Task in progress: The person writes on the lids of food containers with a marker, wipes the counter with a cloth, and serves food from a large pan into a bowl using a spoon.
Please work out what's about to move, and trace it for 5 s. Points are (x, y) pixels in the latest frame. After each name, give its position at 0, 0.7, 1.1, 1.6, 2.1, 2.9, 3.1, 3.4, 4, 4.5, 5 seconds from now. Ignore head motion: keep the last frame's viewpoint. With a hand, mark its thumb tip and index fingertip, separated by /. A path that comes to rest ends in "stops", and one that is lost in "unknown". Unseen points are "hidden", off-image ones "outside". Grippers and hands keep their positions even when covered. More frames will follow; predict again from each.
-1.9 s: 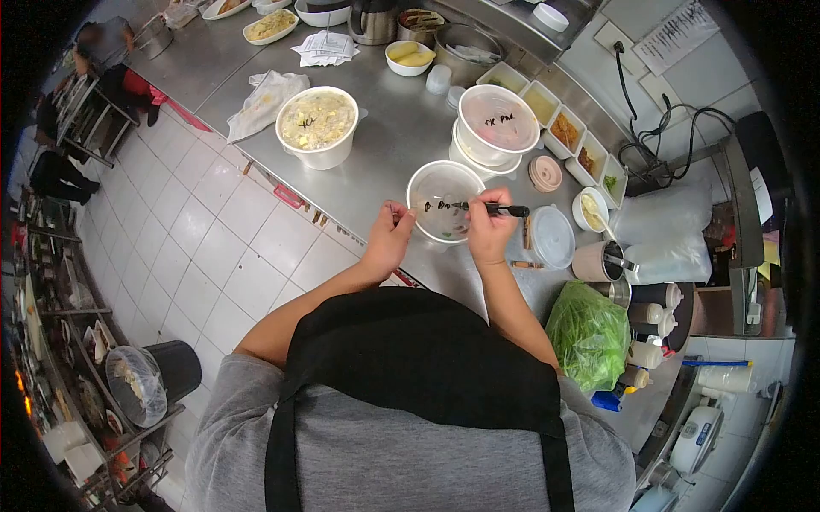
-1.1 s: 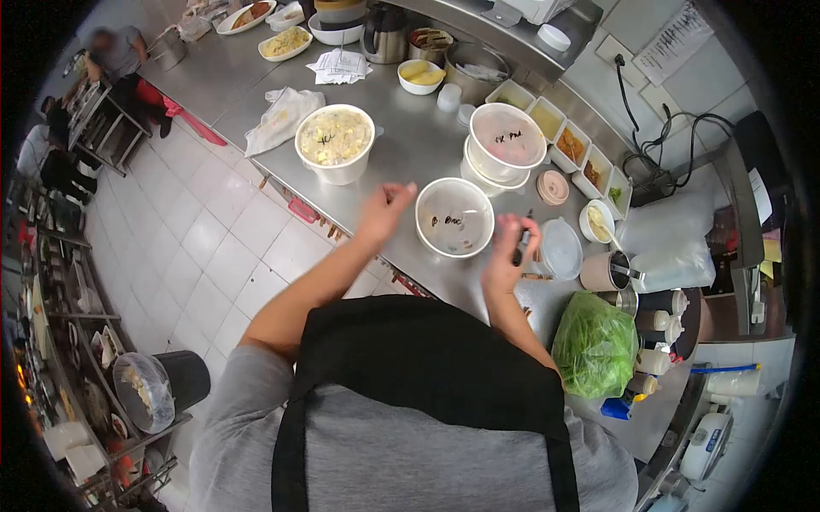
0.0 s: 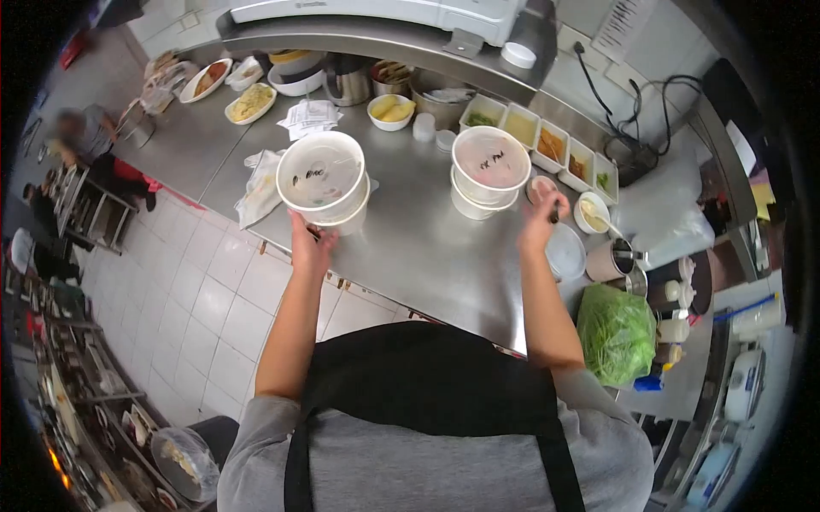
black marker: (555, 211) (460, 243) (482, 277) (470, 309) (440, 393) (712, 361) (708, 353) (703, 342) (707, 350) (710, 356) (710, 356)
black marker cap: (314, 232) (387, 249) (401, 267) (431, 285) hidden hidden hidden hidden hidden hidden hidden
white lidded tub of dark food: (322, 177) (388, 122) stops
wooden clothespin: (540, 254) (540, 254) (540, 254) (540, 254) (540, 254) (531, 251) (528, 258) (538, 286) hidden hidden (546, 301)
wooden clothespin: hidden (539, 331) (539, 331) (539, 331) (539, 331) (539, 331) (539, 331) (539, 331) (545, 309) hidden hidden
left hand: (289, 211)/(313, 212) (366, 230)/(390, 192) (383, 219)/(423, 223) (438, 252)/(452, 255) (405, 447)/(436, 411) (532, 238)/(534, 233) (526, 251)/(527, 248) (535, 302)/(542, 277) (552, 299)/(557, 281) (556, 301)/(560, 276) (563, 316)/(552, 298)
right hand: (552, 195)/(552, 195) (453, 231)/(437, 240) (468, 265)/(459, 269) (442, 295)/(448, 288) (482, 407)/(506, 422) (712, 366)/(717, 364) (697, 337)/(701, 332) (700, 333)/(714, 326) (703, 304)/(702, 294) (678, 297)/(677, 284) (678, 257)/(681, 256)

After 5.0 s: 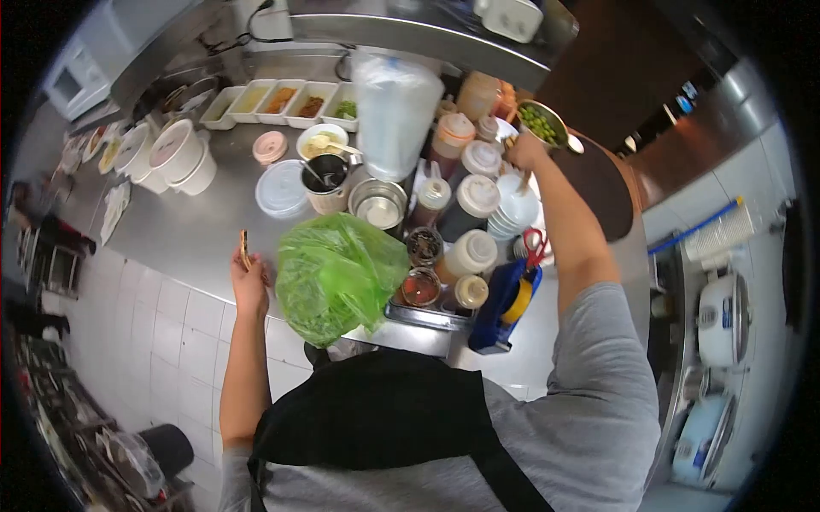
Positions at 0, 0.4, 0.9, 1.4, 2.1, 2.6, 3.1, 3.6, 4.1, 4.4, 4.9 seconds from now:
black marker: (536, 284) (536, 284) (536, 284) (536, 284) (536, 284) (536, 284) (536, 284) (628, 320) (589, 281) (545, 261) (537, 255)
wooden clothespin: (243, 248) (236, 298) (231, 311) (215, 315) hidden hidden hidden hidden hidden hidden hidden
bunch of wooden clothespins: hidden hidden (535, 178) (602, 157) (234, 197) (222, 198) (209, 199) (208, 206) stops
left hand: (260, 260)/(247, 244) (245, 308)/(238, 292) (246, 321)/(235, 302) (216, 318)/(222, 308) (198, 193)/(206, 197) (223, 202)/(212, 187) (210, 210)/(186, 190) (187, 289)/(166, 277) (229, 257)/(208, 253) stops
right hand: (504, 158)/(517, 157) (514, 140)/(521, 138) (540, 188)/(535, 172) (589, 163)/(600, 149) (210, 202)/(216, 195) (164, 168)/(200, 164) (633, 256)/(662, 261) (614, 326)/(617, 324) (603, 282)/(608, 280) (543, 260)/(552, 247) (481, 333)/(520, 319)

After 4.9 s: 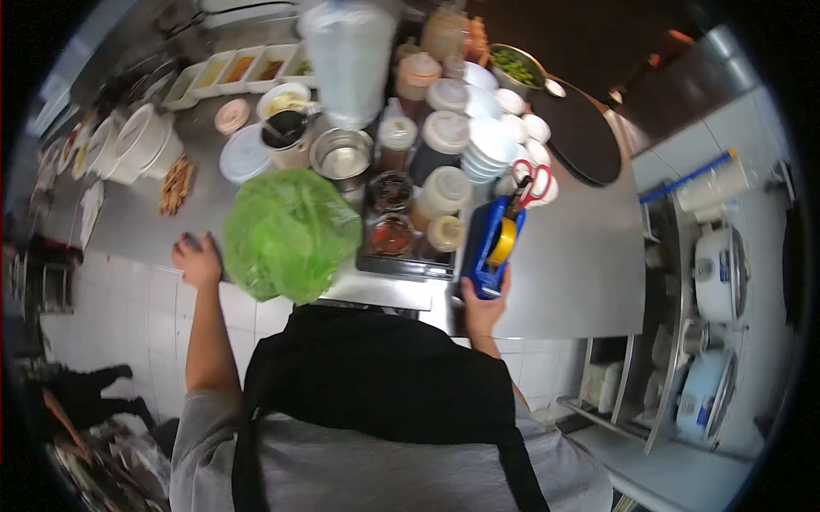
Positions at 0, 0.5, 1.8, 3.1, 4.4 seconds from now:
stack of two white tubs with pink food on top: (146, 140) (146, 140) (146, 140) (96, 219) (84, 179)
bunch of wooden clothespins: (177, 184) (177, 184) (177, 184) (177, 184) (134, 164)
blue tape dispenser: (493, 246) (497, 243) (202, 231) stops
white cloth: (91, 210) (91, 210) (50, 230) (163, 117) (184, 124)
left hand: (205, 235)/(181, 235) (206, 237)/(184, 237) (47, 257)/(53, 234) (96, 244)/(101, 240) (144, 173)/(142, 162)
right hand: (464, 282)/(506, 265) (499, 283)/(513, 235) (95, 227)/(106, 214) (174, 106)/(174, 101) (195, 135)/(193, 126)

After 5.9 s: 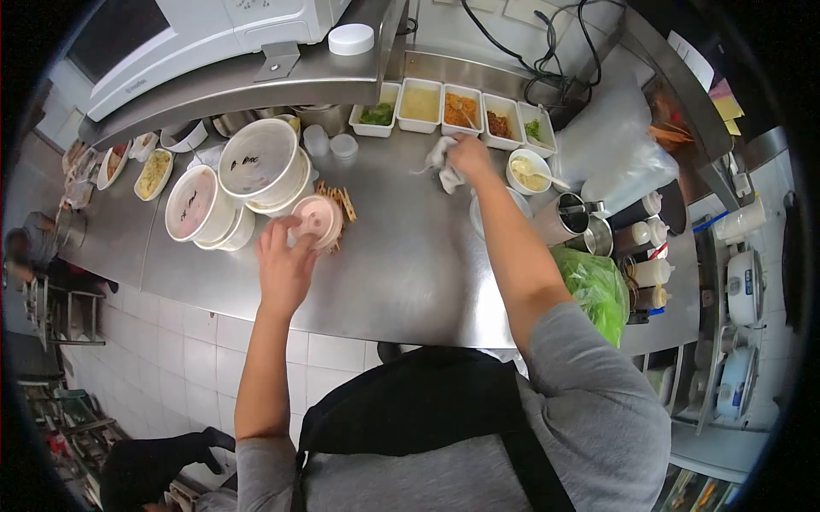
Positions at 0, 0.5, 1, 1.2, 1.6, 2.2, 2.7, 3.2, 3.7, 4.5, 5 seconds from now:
white cloth: (445, 163) (468, 318) (502, 233) (452, 158) (445, 166) (450, 244) (508, 292) (367, 288) (529, 372) (603, 354) (628, 329)
small pink lidded cup: (315, 221) (401, 170) stops
translucent round plastic lid: (498, 212) (498, 212) (457, 242) (415, 253) (390, 260) (373, 244) (350, 218) (326, 242) (485, 249) (480, 241) (480, 241)
green plastic bag of leafy greens: (594, 289) (594, 289) (594, 289) (594, 289) (594, 289) (594, 289) (594, 289) (594, 289) (594, 289) (570, 312) (580, 302)
left hand: (314, 255)/(315, 238) (396, 187)/(404, 170) (440, 273)/(443, 264) (398, 292)/(398, 283) (377, 301)/(375, 291) (368, 283)/(368, 277) (343, 268)/(340, 263) (324, 300)/(322, 300) (494, 285)/(498, 269) (538, 303)/(538, 283) (540, 295)/(525, 281)
right hand: (448, 151)/(447, 138) (482, 337)/(466, 338) (541, 289)/(524, 258) (469, 168)/(462, 147) (444, 167)/(448, 154) (471, 264)/(453, 255) (524, 323)/(520, 301) (389, 337)/(382, 310) (542, 395)/(539, 384) (623, 361)/(624, 352) (642, 344)/(655, 339)

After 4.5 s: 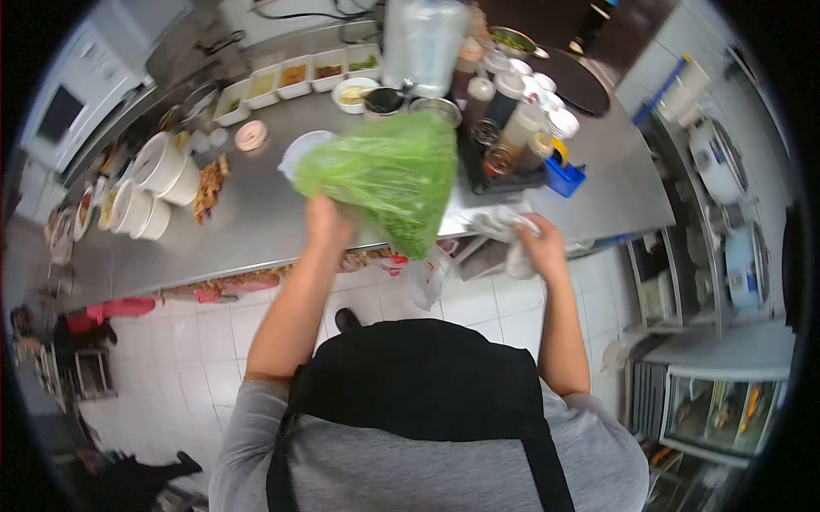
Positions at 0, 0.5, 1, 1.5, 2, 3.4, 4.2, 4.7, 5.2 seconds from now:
white cloth: (510, 238) (546, 209) (551, 214) stops
green plastic bag of leafy greens: (384, 177) (413, 170) (408, 168) (408, 168) (408, 168) (408, 168) (408, 168) (400, 165) (416, 197)
open can of dark sauce: (383, 104) (383, 104) (383, 104) (383, 104) (383, 104) (368, 106) (304, 80) (338, 79) (348, 95)
metal spoon: (400, 93) (400, 93) (400, 93) (400, 93) (400, 93) (402, 89) (435, 115) stops
left hand: (315, 168)/(338, 162) (358, 176)/(357, 176) (226, 179)/(199, 175) (231, 180)/(224, 161) (221, 202)/(202, 175) (373, 130)/(367, 87) (314, 116)/(317, 59) (346, 112)/(348, 59) (357, 128)/(356, 80)
right hand: (523, 230)/(525, 222) (561, 213)/(578, 204) (461, 297)/(462, 292) (357, 274)/(360, 271) (361, 231)/(364, 223) (401, 73)/(412, 66) (450, 97)/(457, 97) (405, 153)/(433, 110) (443, 218)/(442, 205)

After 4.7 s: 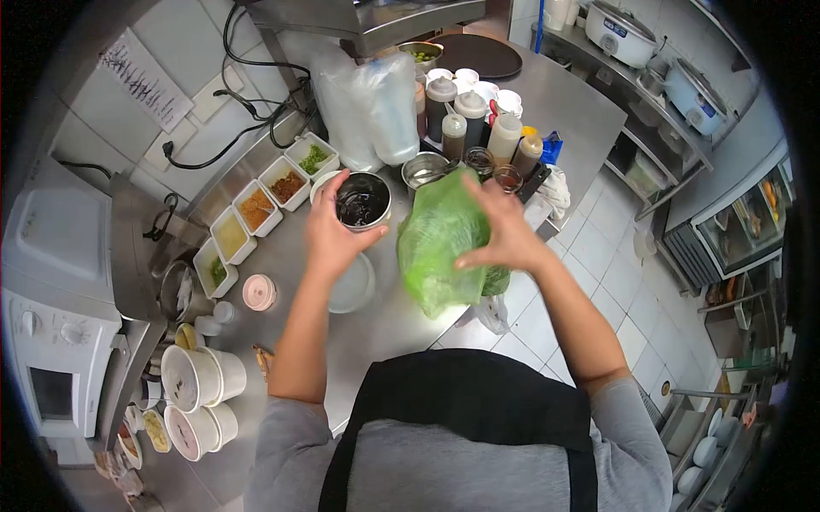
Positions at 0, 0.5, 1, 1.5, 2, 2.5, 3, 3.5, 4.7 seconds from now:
green plastic bag of leafy greens: (448, 243) (467, 257) (513, 264) (477, 225) (546, 246) (546, 246) (546, 246) (546, 246) hidden
open can of dark sauce: (363, 204) (360, 208) (378, 184) (420, 192) hidden hidden hidden hidden hidden
left hand: (382, 229)/(346, 174) (380, 231)/(349, 186) (401, 209)/(364, 167) (475, 290)/(487, 273) (540, 323)/(545, 303) (602, 350)/(600, 343) (621, 341)/(617, 338) (780, 335)/(767, 350) unknown
right hand: (467, 237)/(468, 184) (517, 266)/(510, 256) (539, 214)/(541, 216) (461, 222)/(453, 199) (607, 393)/(611, 377) (590, 432)/(588, 430) (616, 427)/(611, 430) (614, 425)/(609, 428) (634, 488)/(623, 491)

